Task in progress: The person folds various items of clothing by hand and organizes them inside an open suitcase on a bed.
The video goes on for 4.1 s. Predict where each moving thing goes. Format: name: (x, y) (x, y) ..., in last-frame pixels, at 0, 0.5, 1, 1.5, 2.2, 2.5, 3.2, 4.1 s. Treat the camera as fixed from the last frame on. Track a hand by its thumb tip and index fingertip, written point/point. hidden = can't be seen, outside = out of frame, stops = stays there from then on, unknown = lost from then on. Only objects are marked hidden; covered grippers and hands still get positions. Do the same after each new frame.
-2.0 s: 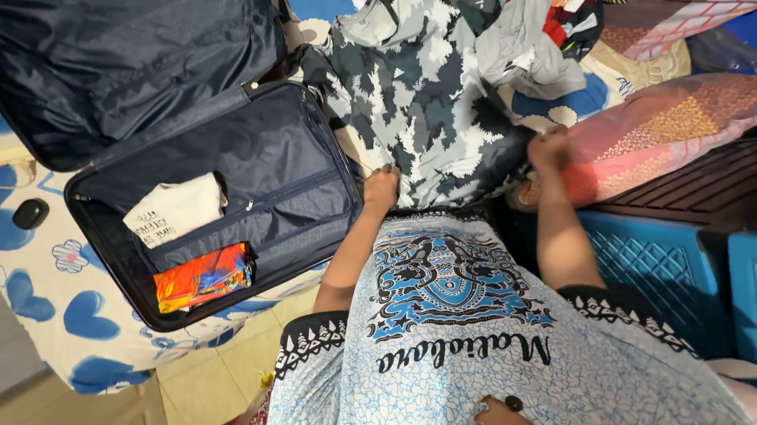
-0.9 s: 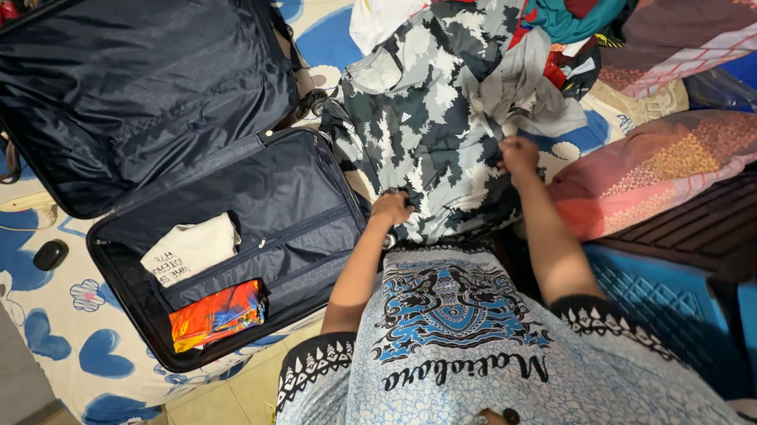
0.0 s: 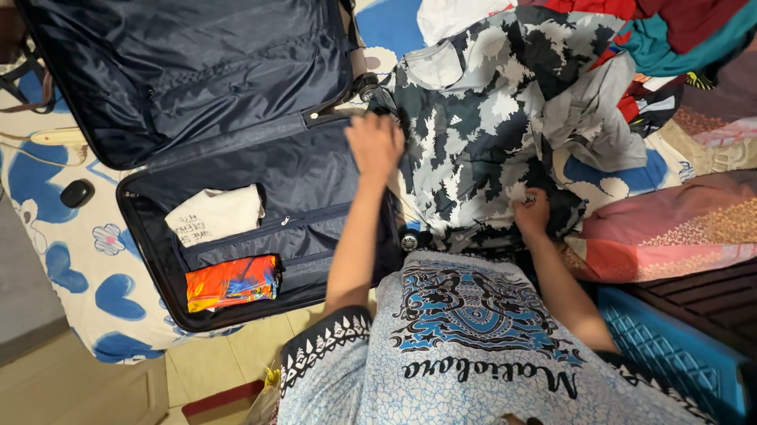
gray camouflage T-shirt: (475, 139) (492, 129) (485, 138) (477, 203) (495, 202) (499, 209) (504, 214) (509, 213)
red and gray shirt: (591, 100) (637, 65) (618, 67) (568, 124) stops
left hand: (396, 130)/(387, 125) (390, 117)/(378, 115) (391, 143)/(388, 138) (437, 173)/(435, 166) (456, 194)/(456, 189) stops
right hand: (516, 201)/(525, 193) (612, 60)/(638, 52) (590, 73)/(601, 56) (474, 187)/(478, 184) (462, 195)/(465, 192) (462, 195)/(459, 190) (460, 203)/(461, 188) (460, 211)/(458, 195)

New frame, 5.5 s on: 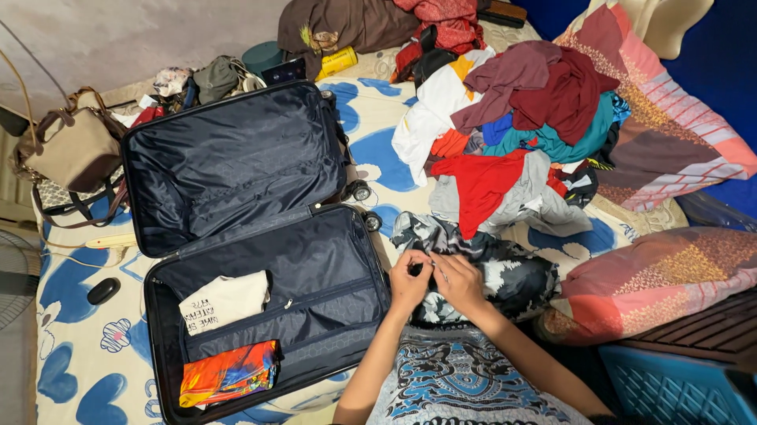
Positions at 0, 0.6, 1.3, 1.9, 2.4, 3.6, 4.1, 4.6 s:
gray camouflage T-shirt: (479, 274) (476, 273) (469, 274) (483, 276) (490, 262) (461, 236) (434, 243) (424, 230)
left hand: (429, 261)/(426, 258) (432, 262)/(429, 257) (467, 279)/(443, 250) (458, 271)/(448, 242) (431, 257)/(421, 237) (329, 251)/(336, 241) (350, 197)/(350, 199) (364, 179)/(363, 184)
right hand: (437, 267)/(434, 252) (444, 265)/(438, 255) (488, 228)/(482, 222) (499, 220)/(495, 219) (531, 204)/(528, 198) (617, 180)/(607, 177) (552, 184)/(549, 175) (480, 173)/(480, 173)

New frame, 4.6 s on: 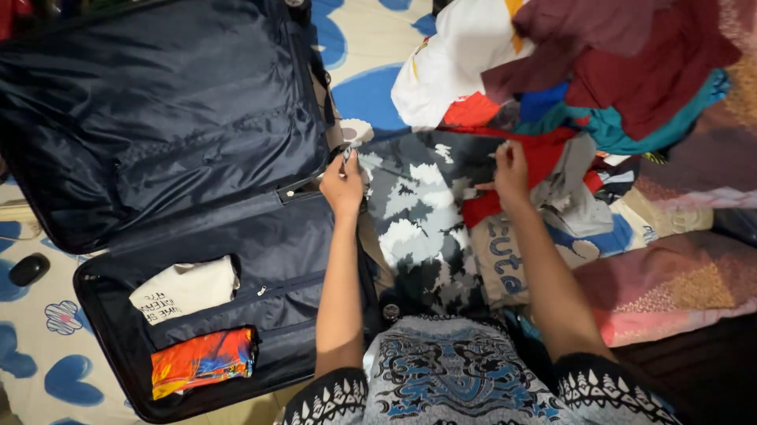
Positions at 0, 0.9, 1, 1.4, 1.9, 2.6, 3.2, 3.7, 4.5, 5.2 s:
gray camouflage T-shirt: (423, 218) (430, 215) (430, 215) (429, 205) (423, 212) (424, 224) (439, 224) (437, 216) (426, 213) (429, 224)
left hand: (352, 154)/(350, 159) (417, 231)/(404, 208) (420, 254)/(415, 225) (425, 277)/(402, 244) (423, 284)/(399, 246) (427, 318)/(401, 281) (443, 316)/(420, 295) (431, 288)/(415, 268) (421, 289)/(408, 262) (423, 312)/(422, 300)
right hand: (498, 150)/(497, 148) (473, 245)/(492, 214) (480, 274)/(496, 244) (471, 291)/(494, 267) (463, 294)/(475, 282) (468, 298)/(475, 285) (473, 294)/(473, 283) (479, 263)/(476, 259) (478, 267)/(476, 253) (509, 275)/(490, 277)

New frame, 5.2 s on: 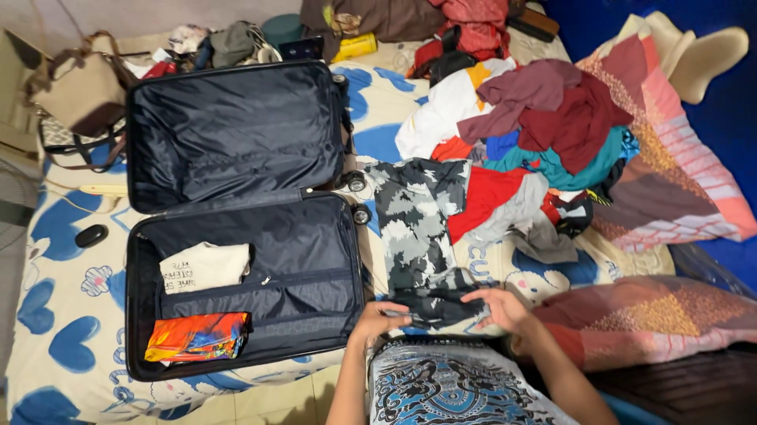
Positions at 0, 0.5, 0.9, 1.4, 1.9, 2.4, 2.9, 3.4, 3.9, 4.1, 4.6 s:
left hand: (407, 321)/(407, 312) (402, 313)/(406, 308) (399, 339)/(401, 327) (460, 320)/(455, 300) (451, 308)/(450, 299) (453, 311)/(458, 293) (454, 304)/(453, 294) (435, 293)/(429, 272) (421, 282)/(424, 274) (425, 281)/(428, 274) (438, 286)/(440, 279)
right hand: (485, 294)/(469, 296) (476, 308)/(465, 299) (464, 311)/(458, 306) (459, 315)/(451, 308) (462, 308)/(459, 286) (464, 309)/(462, 284) (464, 306)/(465, 297) (471, 297)/(462, 294) (459, 292)/(458, 287) (457, 285)/(455, 280) (446, 290)/(445, 283)

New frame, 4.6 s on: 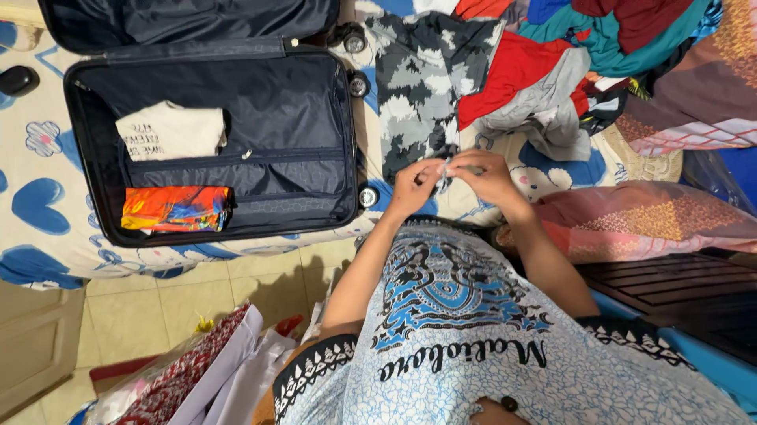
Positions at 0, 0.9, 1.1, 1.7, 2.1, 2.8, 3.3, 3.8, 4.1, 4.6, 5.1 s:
gray camouflage T-shirt: (423, 100) (436, 107) (439, 110) (431, 118) (422, 127) (432, 106) (437, 97) (447, 89) (436, 108) (420, 117) (417, 113)
left hand: (440, 168)/(444, 161) (407, 193)/(413, 181) (397, 194)/(408, 187) (392, 218)/(396, 210) (390, 205)/(390, 198) (413, 161)/(412, 146) (453, 90)/(461, 85) (453, 57)/(463, 40) (411, 149)/(416, 138) (401, 186)/(384, 179) (389, 172)/(382, 150)
right hand: (450, 173)/(450, 166) (494, 155)/(499, 154) (492, 166)/(494, 163) (469, 191)/(469, 187) (465, 191)/(466, 184) (484, 67)/(504, 60) (509, 66)/(511, 70) (503, 52)/(504, 48) (438, 79)/(448, 54) (459, 184)/(464, 185) (460, 165)/(470, 159)

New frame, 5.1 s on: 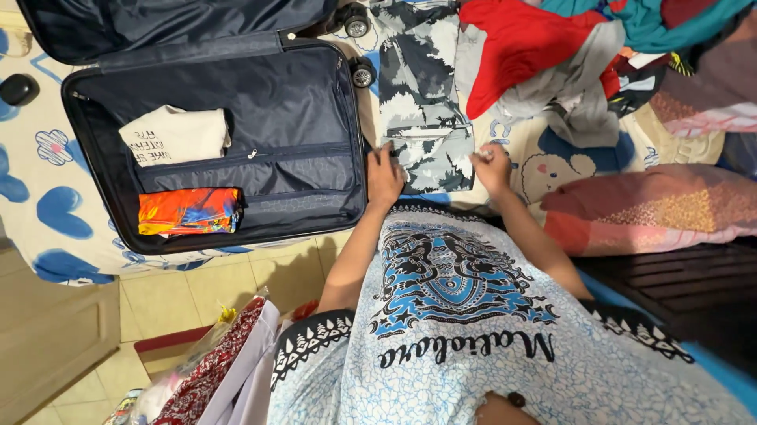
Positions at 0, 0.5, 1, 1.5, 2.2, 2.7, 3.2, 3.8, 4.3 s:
gray camouflage T-shirt: (423, 104) (427, 102) (424, 105) (426, 103) (431, 107) (427, 120) (428, 113) (430, 113) (431, 92)
left hand: (395, 167)/(386, 145) (396, 139)/(394, 123) (396, 146)/(383, 127) (411, 169)/(397, 163) (400, 184)/(402, 171) (405, 164)/(402, 133) (409, 155)/(404, 138) (397, 132)/(397, 126) (389, 47)/(379, 38)
right hand: (470, 157)/(481, 149) (464, 123)/(469, 121) (472, 130)/(485, 120) (461, 169)/(463, 167) (473, 173)/(473, 170) (469, 151)/(481, 122) (466, 145)/(469, 135) (469, 115)/(470, 111) (471, 36)/(470, 26)

